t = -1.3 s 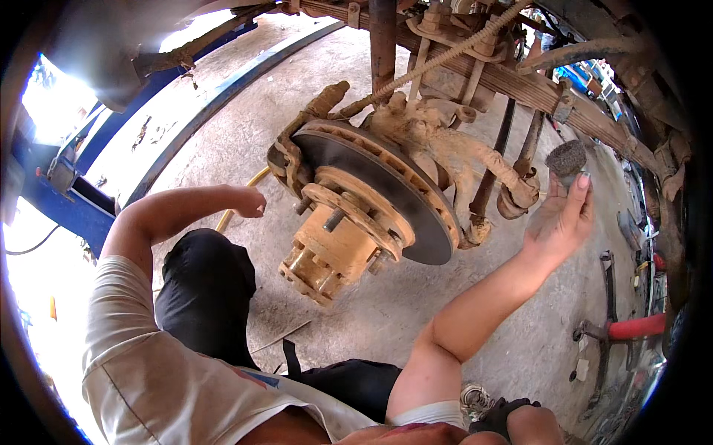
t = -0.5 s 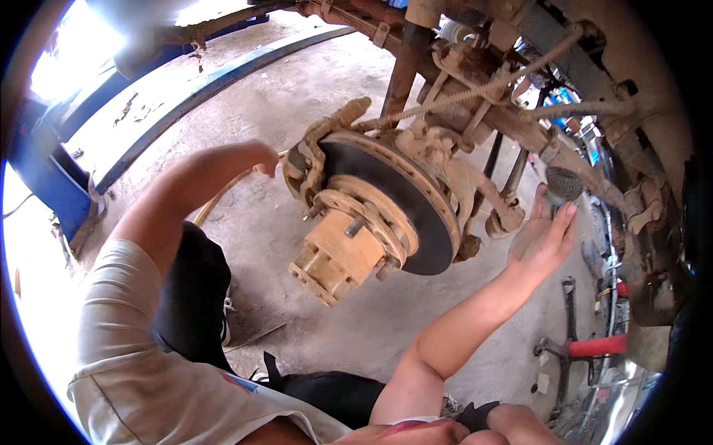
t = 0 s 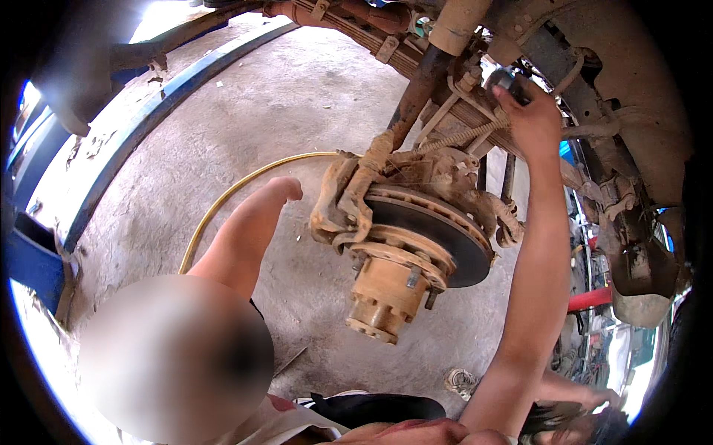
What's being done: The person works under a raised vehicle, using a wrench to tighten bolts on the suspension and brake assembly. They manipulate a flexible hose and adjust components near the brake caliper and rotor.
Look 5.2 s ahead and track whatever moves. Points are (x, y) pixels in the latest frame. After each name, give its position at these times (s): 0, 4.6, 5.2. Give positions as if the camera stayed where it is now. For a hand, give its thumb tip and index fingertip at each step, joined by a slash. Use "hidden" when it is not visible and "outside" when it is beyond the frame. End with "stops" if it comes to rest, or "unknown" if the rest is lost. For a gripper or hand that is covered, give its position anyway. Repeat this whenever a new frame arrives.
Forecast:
right hand: (496, 88)/(517, 79) (489, 84)/(511, 98) (490, 80)/(514, 96)

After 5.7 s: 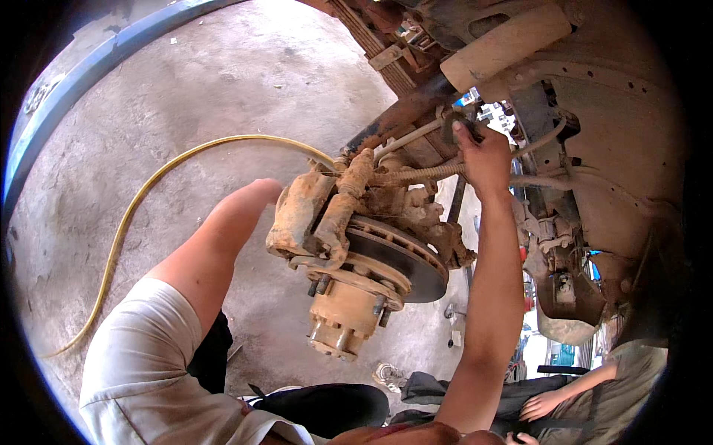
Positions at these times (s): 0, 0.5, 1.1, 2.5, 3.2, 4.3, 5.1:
wire cup brush: (461, 129) (515, 187) (420, 121) (334, 119) (353, 139) (358, 135) (350, 139)
right hand: (454, 125)/(467, 135) (531, 195)/(521, 190) (417, 142)/(428, 105) (438, 210)/(460, 175) (471, 220)/(488, 207) (487, 237)/(480, 236) (474, 224)/(470, 234)

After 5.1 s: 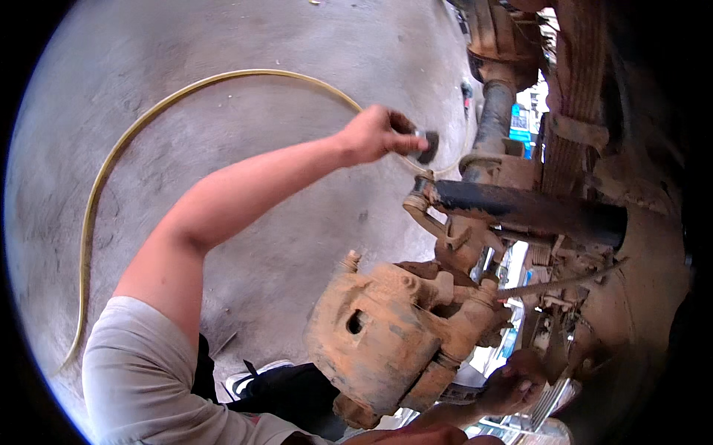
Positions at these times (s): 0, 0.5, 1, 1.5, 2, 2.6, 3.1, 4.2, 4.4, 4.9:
wire cup brush: (423, 146) (371, 168) (359, 170) (324, 52) (598, 301) (596, 201) (610, 201) (596, 203) hidden hidden
left hand: (424, 146)/(412, 137) (373, 169)/(358, 163) (358, 177)/(350, 167) (333, 57)/(307, 31) (583, 303)/(613, 296) (576, 196)/(579, 195) (578, 193)/(591, 189) (595, 214)/(597, 187) (586, 234)/(599, 200) (577, 229)/(602, 206)
right hand: (529, 384)/(519, 372) (528, 373)/(518, 360) (502, 366)/(506, 349) (548, 373)/(548, 366) (542, 341)/(536, 337) (537, 325)/(531, 320) (539, 326)/(532, 321) (542, 322)/(535, 314) (542, 323)/(536, 316) (544, 328)/(538, 320)

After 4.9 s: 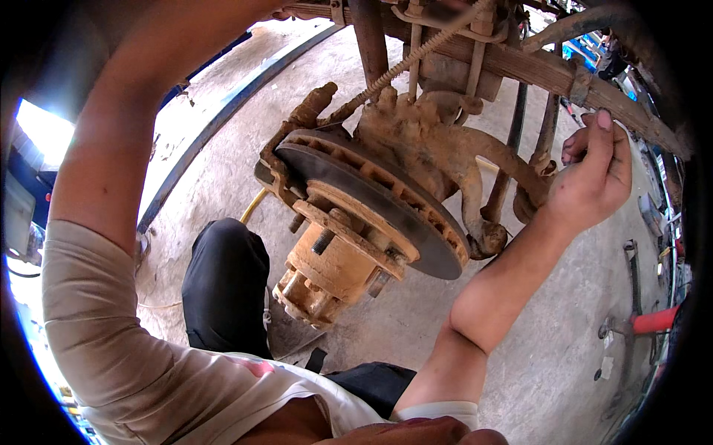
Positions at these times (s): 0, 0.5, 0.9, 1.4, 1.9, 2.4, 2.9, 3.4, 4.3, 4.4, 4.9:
aerosol spray can: hidden hidden hidden hidden hidden hidden hidden hidden (475, 328) (460, 329) (426, 343)
left hand: (459, 8)/outside (453, 20)/outside (447, 10)/outside outside outside outside outside (479, 9)/outside outside outside outside
right hand: (602, 109)/(588, 115) (600, 109)/(588, 114) (609, 115)/(592, 121) (601, 112)/(585, 118) (602, 119)/(586, 126) (582, 107)/(571, 116) (576, 107)/(570, 117) unknown

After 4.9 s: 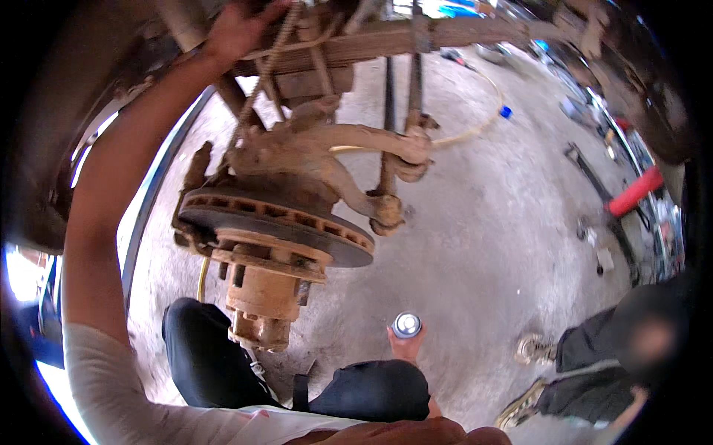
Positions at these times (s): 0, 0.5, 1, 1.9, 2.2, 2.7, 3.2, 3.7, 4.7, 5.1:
wire cup brush: hidden outside (294, 107) (340, 251) (385, 243) (412, 117) (346, 5) (356, 8) (350, 6) (346, 9)
ribbed flexible brake hose: (269, 67) (269, 67) (269, 67) (269, 67) (273, 22) (260, 18) (267, 20) (265, 41) (263, 58) (261, 63)
left hand: (285, 7)/outside outside (289, 153)/(332, 77) (326, 296)/(356, 170) (294, 37)/(262, 20) (260, 48)/(251, 15) (268, 47)/(278, 24) (275, 42)/(270, 31) (273, 37)/(272, 28) (271, 37)/(269, 28)
right hand: (388, 329)/(416, 321) (420, 330)/(442, 326) (474, 263)/(490, 212) (319, 274)/(342, 207) (364, 289)/(407, 211) (421, 116)/(425, 95) (329, 17)/outside (341, 12)/outside outside/(370, 1) (325, 1)/(365, 5)

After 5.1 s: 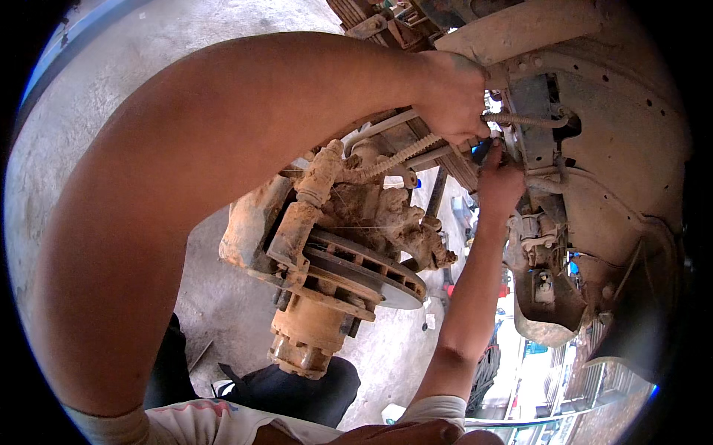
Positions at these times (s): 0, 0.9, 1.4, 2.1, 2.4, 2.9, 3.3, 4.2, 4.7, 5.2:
ribbed flexible brake hose: (441, 135) (445, 133) (443, 133) (444, 135) (444, 134) (442, 132) (443, 137) (459, 126) stops
right hand: (493, 141)/(492, 158) (491, 146)/(502, 154) (485, 153)/(496, 154) (487, 147)/(495, 155) (493, 146)/(501, 155) (473, 143)/(484, 152) (486, 148)/(496, 158) (486, 147)/(495, 161) (470, 146)/(484, 159) (486, 142)/(493, 156)

